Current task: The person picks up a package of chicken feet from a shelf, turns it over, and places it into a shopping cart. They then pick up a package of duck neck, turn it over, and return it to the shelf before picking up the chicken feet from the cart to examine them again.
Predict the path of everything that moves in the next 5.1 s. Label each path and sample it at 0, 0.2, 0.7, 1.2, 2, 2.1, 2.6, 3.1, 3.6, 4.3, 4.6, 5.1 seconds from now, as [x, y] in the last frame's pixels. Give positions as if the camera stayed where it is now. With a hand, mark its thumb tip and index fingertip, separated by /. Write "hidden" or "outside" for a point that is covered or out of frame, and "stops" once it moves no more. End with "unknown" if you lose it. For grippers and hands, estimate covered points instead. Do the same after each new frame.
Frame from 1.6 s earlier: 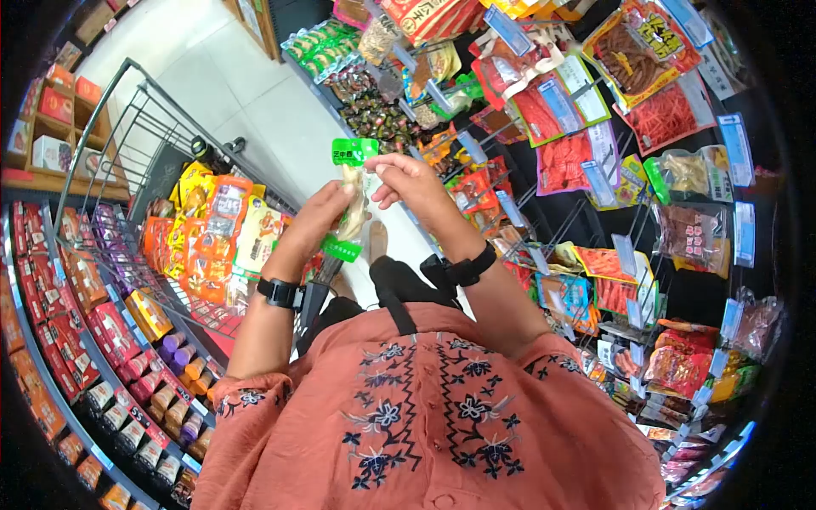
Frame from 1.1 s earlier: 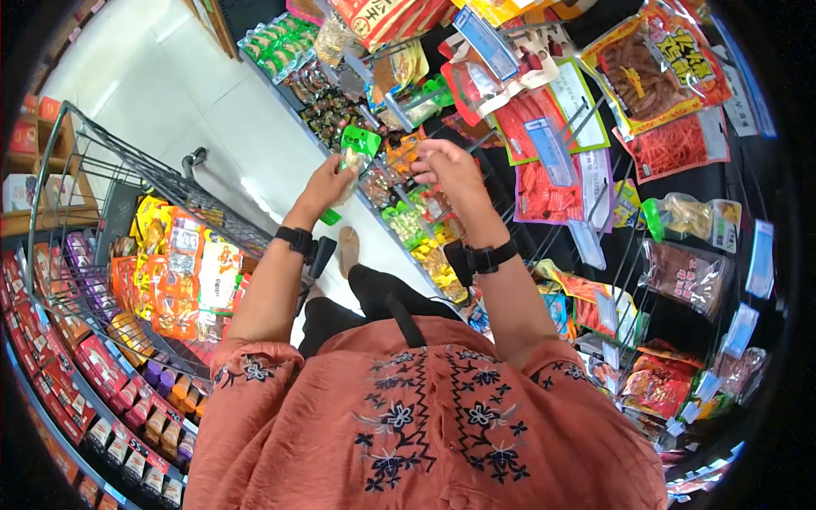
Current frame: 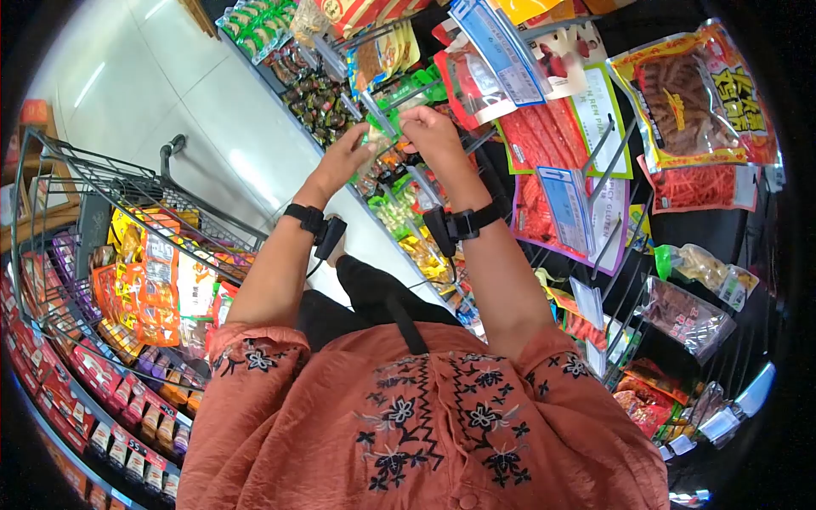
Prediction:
green and clear chicken feet packet: [377, 143] [382, 136] [398, 118] [394, 104] [394, 104] [394, 104] [394, 104] [394, 104] hidden hidden hidden hidden
red braised duck snack packet: [224, 303] [224, 303] [224, 303] [224, 303] [224, 303] [224, 303] [229, 325] [225, 345] [172, 431] [397, 479] [416, 489] [412, 498]
left hand: [374, 146]/[373, 130] [376, 141]/[374, 125] [387, 133]/[384, 118] [331, 158]/[322, 143] [193, 315]/[194, 309] [202, 313]/[201, 305] [218, 308]/[214, 298] [218, 329]/[215, 319] [141, 399]/[141, 382] [357, 484]/[364, 466] [378, 492]/[385, 476] outside/[396, 493]
right hand: [402, 120]/[399, 119] [404, 115]/[401, 115] [414, 107]/[413, 108] [431, 102]/[428, 101] [293, 254]/[288, 237] [289, 276]/[284, 258] [320, 322]/[315, 306] [321, 338]/[315, 326] [312, 377]/[306, 360] [429, 461]/[420, 449] [444, 470]/[437, 461] [438, 473]/[432, 461]

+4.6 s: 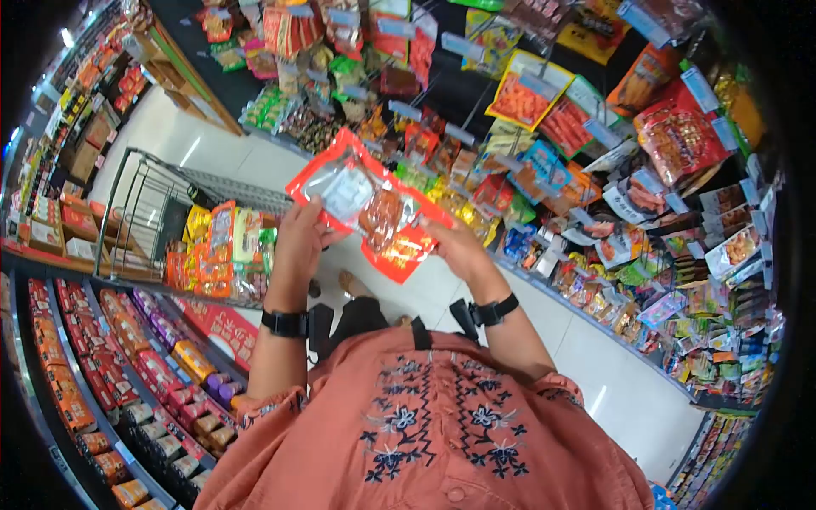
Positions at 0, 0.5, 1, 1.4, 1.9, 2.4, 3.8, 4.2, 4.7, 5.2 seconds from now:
red braised duck snack packet: [367, 204] [359, 207] [346, 180] [399, 251] [397, 260] [410, 257] [407, 221] [400, 183] [366, 160] [377, 176]
left hand: [316, 197]/[329, 193] [320, 207]/[337, 199] [322, 206]/[336, 193] [375, 290]/[391, 268] [342, 282]/[355, 280] [364, 290]/[372, 283] [365, 250]/[373, 248] [374, 180]/[367, 163] [354, 147]/[361, 146] [362, 152]/[372, 156]
right hand: [425, 216]/[417, 215] [416, 218]/[408, 215] [429, 198]/[400, 215] [426, 222]/[403, 217] [428, 243]/[411, 230] [440, 246]/[429, 226] [440, 201]/[422, 193] [417, 170]/[409, 164] [387, 162]/[385, 152] [394, 147]/[394, 149]

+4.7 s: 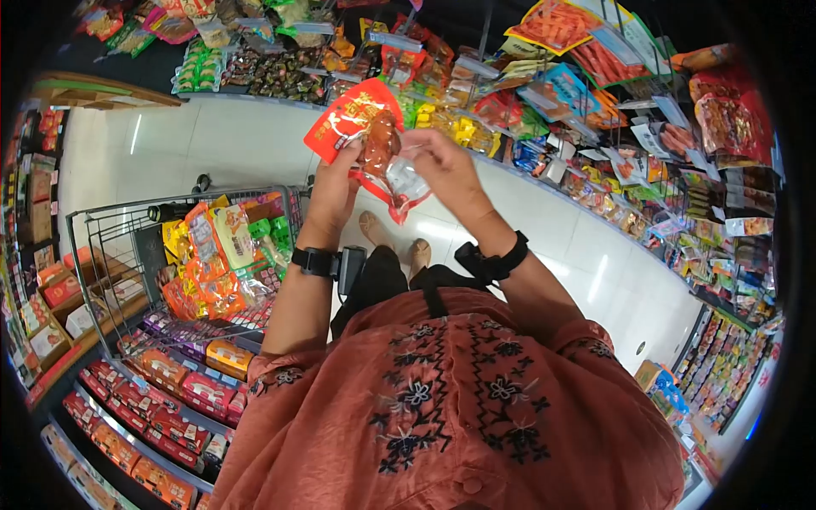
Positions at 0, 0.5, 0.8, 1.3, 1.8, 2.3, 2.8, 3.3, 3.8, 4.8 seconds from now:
red braised duck snack packet: [375, 147] [393, 162] [403, 165] [400, 164] [390, 136] [385, 111] [382, 101] [385, 97] [392, 78] [395, 67]
left hand: [356, 140]/[363, 130] [368, 139]/[379, 134] [377, 134]/[384, 134] [385, 134]/[387, 136] [378, 113]/[380, 116] [377, 91]/[379, 92] [372, 84]/[374, 85] [375, 81]/[378, 80] [380, 71]/[381, 71] [378, 198]/[383, 199]
right hand: [413, 155]/[405, 138] [415, 124]/[411, 123] [425, 130]/[421, 134] [422, 128]/[416, 133] [409, 114]/[409, 117] [408, 99]/[406, 99] [405, 94]/[404, 95] [407, 92]/[408, 91] [418, 107]/[413, 109] [406, 174]/[401, 182]

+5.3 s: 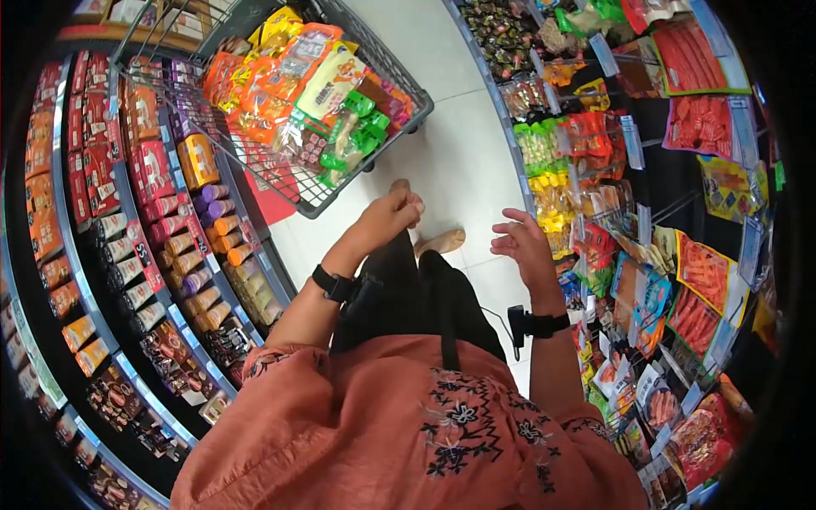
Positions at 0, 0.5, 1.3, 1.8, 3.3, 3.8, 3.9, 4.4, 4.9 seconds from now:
green and clear chicken feet packet: [343, 134] [343, 134] [355, 113] [352, 130] [418, 102] [421, 97] [418, 89] [338, 71] [387, 68]
left hand: [423, 208]/[420, 210] [324, 100]/[327, 108] [355, 117]/[336, 107] [345, 117]/[336, 115] [370, 60]/[385, 70] [368, 60]/[384, 63] [363, 56]/[383, 49] [276, 21]/[389, 40] [335, 25]/[415, 60]
right hand: [514, 225]/[505, 215] [492, 196]/[481, 191] [475, 192]/[464, 188] [457, 190]/[446, 188] [449, 85]/[440, 83] [451, 77]/[443, 76] [446, 67]/[437, 69] [472, 7]/[445, 2] [458, 27]/[441, 30]

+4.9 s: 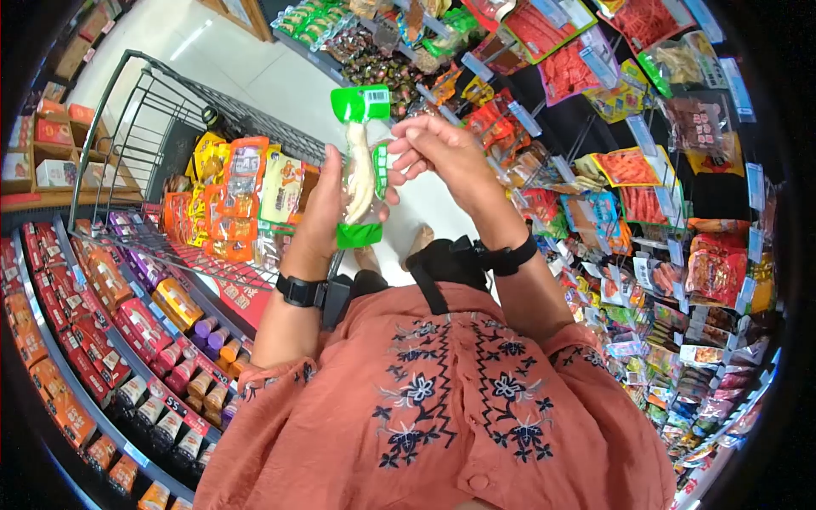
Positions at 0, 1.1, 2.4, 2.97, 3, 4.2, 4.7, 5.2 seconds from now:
green and clear chicken feet packet: [360, 167] [424, 93] [433, 51] [434, 49] [434, 49] [446, 27] [437, 45] [437, 45]
left hand: [328, 153]/[381, 158] [431, 79]/[414, 76] [439, 45]/[428, 37] [439, 44]/[428, 36] [440, 44]/[428, 36] [433, 61]/[413, 54] [409, 87]/[390, 82] [295, 180]/[295, 185]
right hand: [410, 133]/[394, 134] [442, 64]/[435, 69] [457, 27]/[449, 28] [459, 29]/[451, 28] [460, 29]/[451, 28] [468, 28]/[463, 22] [465, 33]/[463, 26] [435, 62]/[423, 63]

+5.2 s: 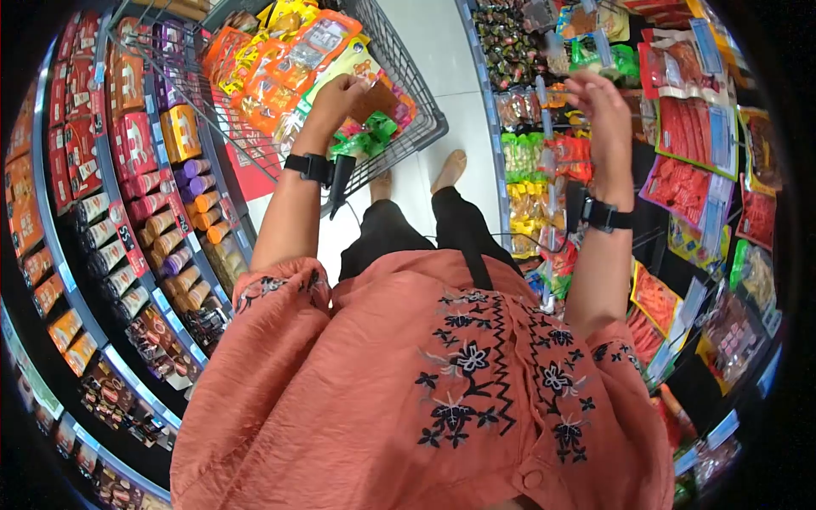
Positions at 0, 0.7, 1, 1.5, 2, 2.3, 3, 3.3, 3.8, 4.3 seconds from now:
green and clear chicken feet packet: [362, 142] [372, 135] [365, 139] [326, 95] [404, 175] [412, 183] [410, 182] [404, 181] [401, 172] [413, 146]
left hand: [365, 86]/[361, 90] [367, 137]/[372, 137] [353, 135]/[358, 133] [317, 104]/[317, 101] [404, 122]/[413, 124] [394, 126]/[396, 122] [398, 131]/[397, 140] [386, 129]/[386, 136] [374, 125]/[380, 131] [414, 165]/[413, 137]
right hand: [591, 85]/[579, 75] [485, 181]/[472, 172] [481, 178]/[468, 169] [416, 146]/[411, 128] [402, 174]/[395, 147] [422, 189]/[405, 163] [433, 181]/[412, 161] [432, 175]/[410, 157] [422, 184]/[411, 151] [420, 176]/[428, 141]

